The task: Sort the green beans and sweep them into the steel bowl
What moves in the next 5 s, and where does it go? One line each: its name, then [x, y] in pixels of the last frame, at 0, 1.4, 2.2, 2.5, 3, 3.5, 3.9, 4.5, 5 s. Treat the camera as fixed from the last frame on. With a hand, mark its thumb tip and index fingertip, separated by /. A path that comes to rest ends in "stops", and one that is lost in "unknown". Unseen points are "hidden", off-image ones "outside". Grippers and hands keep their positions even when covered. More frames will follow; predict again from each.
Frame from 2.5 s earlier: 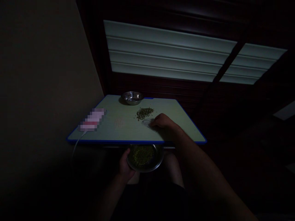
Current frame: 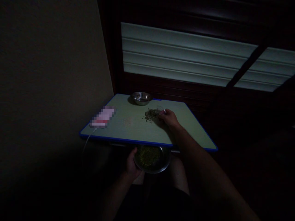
clear plastic scraper: [161, 110] [158, 118] [158, 117] [160, 118] [158, 120] [159, 120] [157, 118] [157, 119] [156, 120]
right hand: [158, 115]/[161, 114] [160, 118]/[158, 119] [160, 119]/[158, 119] [163, 119]/[161, 118] [161, 120]/[160, 122] [162, 119]/[160, 120] [161, 119]/[159, 120] stops

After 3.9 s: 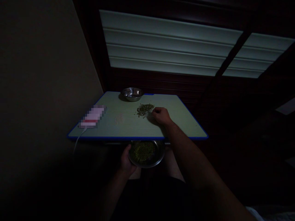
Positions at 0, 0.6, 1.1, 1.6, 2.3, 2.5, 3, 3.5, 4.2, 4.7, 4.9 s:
clear plastic scraper: [150, 113] [149, 114] [148, 115] [147, 116] [150, 114] [150, 113] [149, 114] [148, 115] [142, 124] [140, 131] [140, 131]
right hand: [153, 113]/[152, 115] [152, 114]/[150, 115] [152, 115]/[151, 116] [152, 116]/[151, 117] [152, 114]/[150, 115] [152, 114]/[151, 115] [152, 114]/[151, 115] [151, 115]/[150, 117] [146, 125]/[147, 126] [147, 133]/[146, 134] [147, 133]/[146, 134]

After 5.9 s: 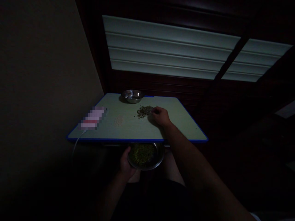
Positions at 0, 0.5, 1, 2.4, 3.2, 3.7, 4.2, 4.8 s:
clear plastic scraper: [150, 112] [150, 113] [150, 113] [153, 116] [152, 116] [151, 116] [148, 119] [147, 121]
right hand: [153, 114]/[151, 113] [152, 114]/[149, 113] [152, 115]/[150, 114] [157, 115]/[156, 116] [156, 115]/[155, 117] [155, 116]/[154, 118] [153, 118]/[152, 120] [151, 120]/[151, 122]

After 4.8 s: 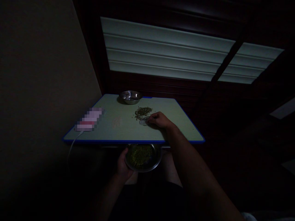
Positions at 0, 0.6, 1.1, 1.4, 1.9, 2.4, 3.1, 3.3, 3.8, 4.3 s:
clear plastic scraper: [144, 122] [139, 131] [139, 134] [140, 135] [143, 120] [150, 115] [151, 118] stops
right hand: [149, 121]/[149, 123] [147, 132]/[149, 134] [147, 135]/[147, 137] [147, 136]/[148, 137] [147, 122]/[149, 124] [154, 116]/[153, 116] [154, 118]/[154, 119] stops

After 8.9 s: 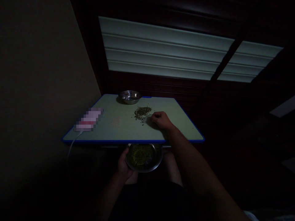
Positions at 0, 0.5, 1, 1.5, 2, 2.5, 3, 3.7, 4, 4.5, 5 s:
clear plastic scraper: [149, 119] [148, 119] [148, 120] [148, 121] [147, 120] [149, 119] [147, 120] [146, 120] [145, 120] [140, 124] [146, 125]
right hand: [152, 119]/[152, 121] [152, 118]/[152, 121] [151, 119]/[152, 121] [151, 120]/[152, 122] [150, 120]/[151, 123] [153, 119]/[153, 120] [151, 119]/[151, 121] [150, 120]/[151, 122] [149, 119]/[150, 122] [144, 124]/[146, 125] [151, 127]/[149, 124]

